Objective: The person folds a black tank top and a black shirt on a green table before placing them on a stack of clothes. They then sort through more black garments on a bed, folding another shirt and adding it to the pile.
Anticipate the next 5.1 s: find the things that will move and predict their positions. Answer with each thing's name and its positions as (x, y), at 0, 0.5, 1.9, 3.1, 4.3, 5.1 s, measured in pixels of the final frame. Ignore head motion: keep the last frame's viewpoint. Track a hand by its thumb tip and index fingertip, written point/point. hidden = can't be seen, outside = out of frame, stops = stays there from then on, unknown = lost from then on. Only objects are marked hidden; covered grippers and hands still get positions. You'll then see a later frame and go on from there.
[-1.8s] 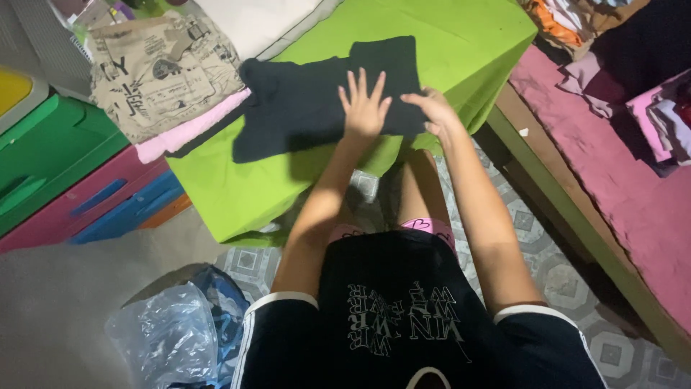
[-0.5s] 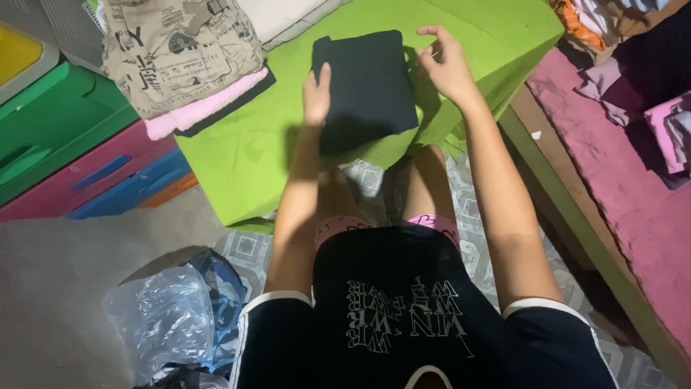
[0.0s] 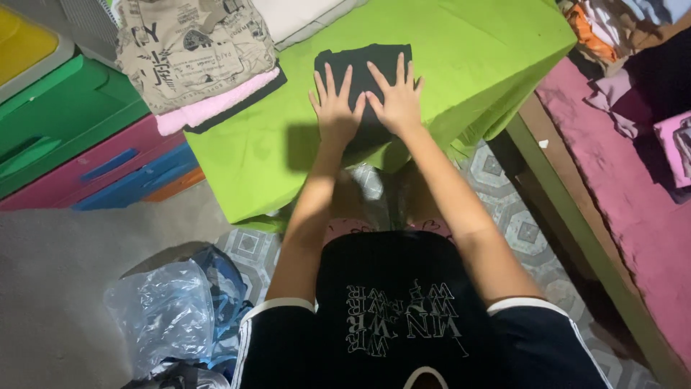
folded black shirt: (365, 95) (368, 93) (499, 140) hidden outside outside
left hand: (364, 95)/(350, 66) (363, 97)/(350, 69) (439, 110)/(461, 119) (601, 146)/(608, 140) (585, 142)/(587, 138) (604, 152)/(606, 153)
right hand: (367, 94)/(370, 62) (391, 82)/(416, 66) (542, 156)/(524, 141) unknown

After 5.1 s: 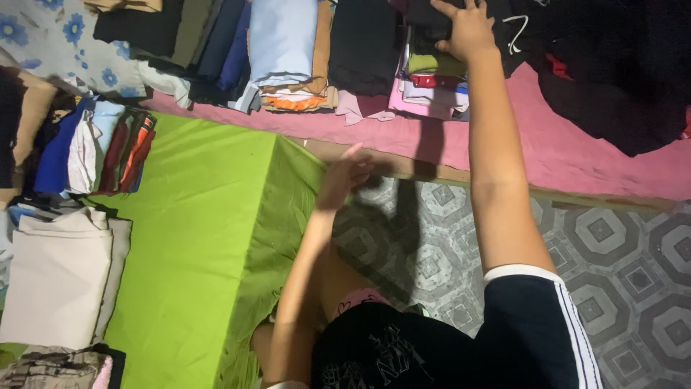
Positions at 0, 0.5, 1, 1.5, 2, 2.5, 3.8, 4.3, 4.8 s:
folded black shirt: (437, 15) (444, 37) stops
left hand: (352, 154)/(361, 143) (339, 151)/(347, 136) (329, 161)/(339, 145) (341, 191)/(355, 173) (386, 215)/(403, 198) (425, 196)/(446, 189) (599, 65)/(602, 59) (517, 102)/(509, 94) (487, 173)/(459, 152)
right hand: (439, 51)/(434, 2) (445, 49)/outside (412, 94)/(411, 52) (401, 187)/(407, 152) (460, 220)/(453, 196) (519, 229)/(507, 203) outside/(681, 122) (560, 169)/(546, 135) (586, 98)/(595, 82)

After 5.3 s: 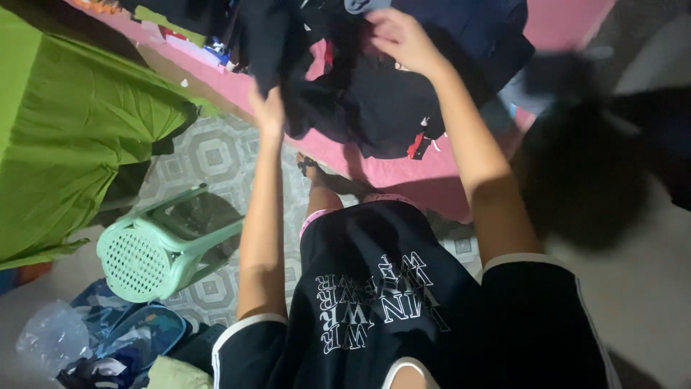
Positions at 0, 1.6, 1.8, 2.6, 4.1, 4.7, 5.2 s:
crumpled black garment: (283, 54) (283, 125) (280, 126) (282, 117) (342, 114) (266, 153) (282, 155)
loose black garment: (391, 108) (391, 108) (372, 91) (445, 18) (382, 61) (413, 12) (413, 12)
left hand: (275, 81)/(262, 66) (274, 124)/(253, 112) (271, 127)/(252, 116) (269, 111)/(249, 101) (337, 117)/(317, 95) (245, 130)/(234, 126) (256, 135)/(250, 132)
right hand: (375, 46)/(370, 25) (373, 125)/(368, 113) (382, 121)/(385, 103) (425, 24)/(424, 12) outside (375, 79)/(369, 74) (395, 130)/(394, 119)

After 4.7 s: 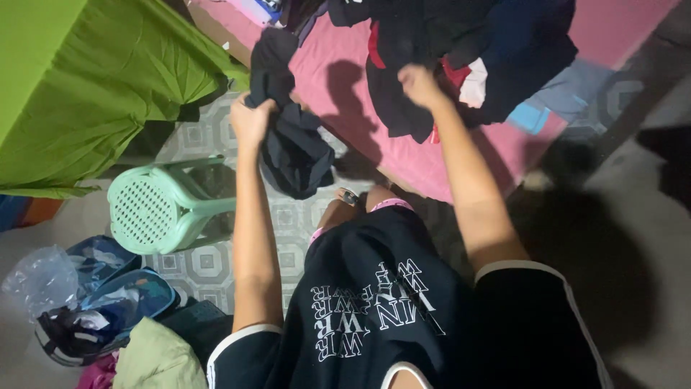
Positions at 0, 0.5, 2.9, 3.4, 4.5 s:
crumpled black garment: (287, 132) (301, 137) (311, 99) (211, 125) (30, 175)
loose black garment: (451, 32) (451, 32) (416, 32) (352, 43) hidden
left hand: (272, 104)/(260, 97) (280, 111)/(273, 106) (286, 73)/(277, 61) (178, 131)/(185, 108) (0, 173)/outside
right hand: (404, 81)/(399, 75) (408, 134)/(408, 123) outside (241, 120)/(173, 51) (22, 164)/(7, 157)

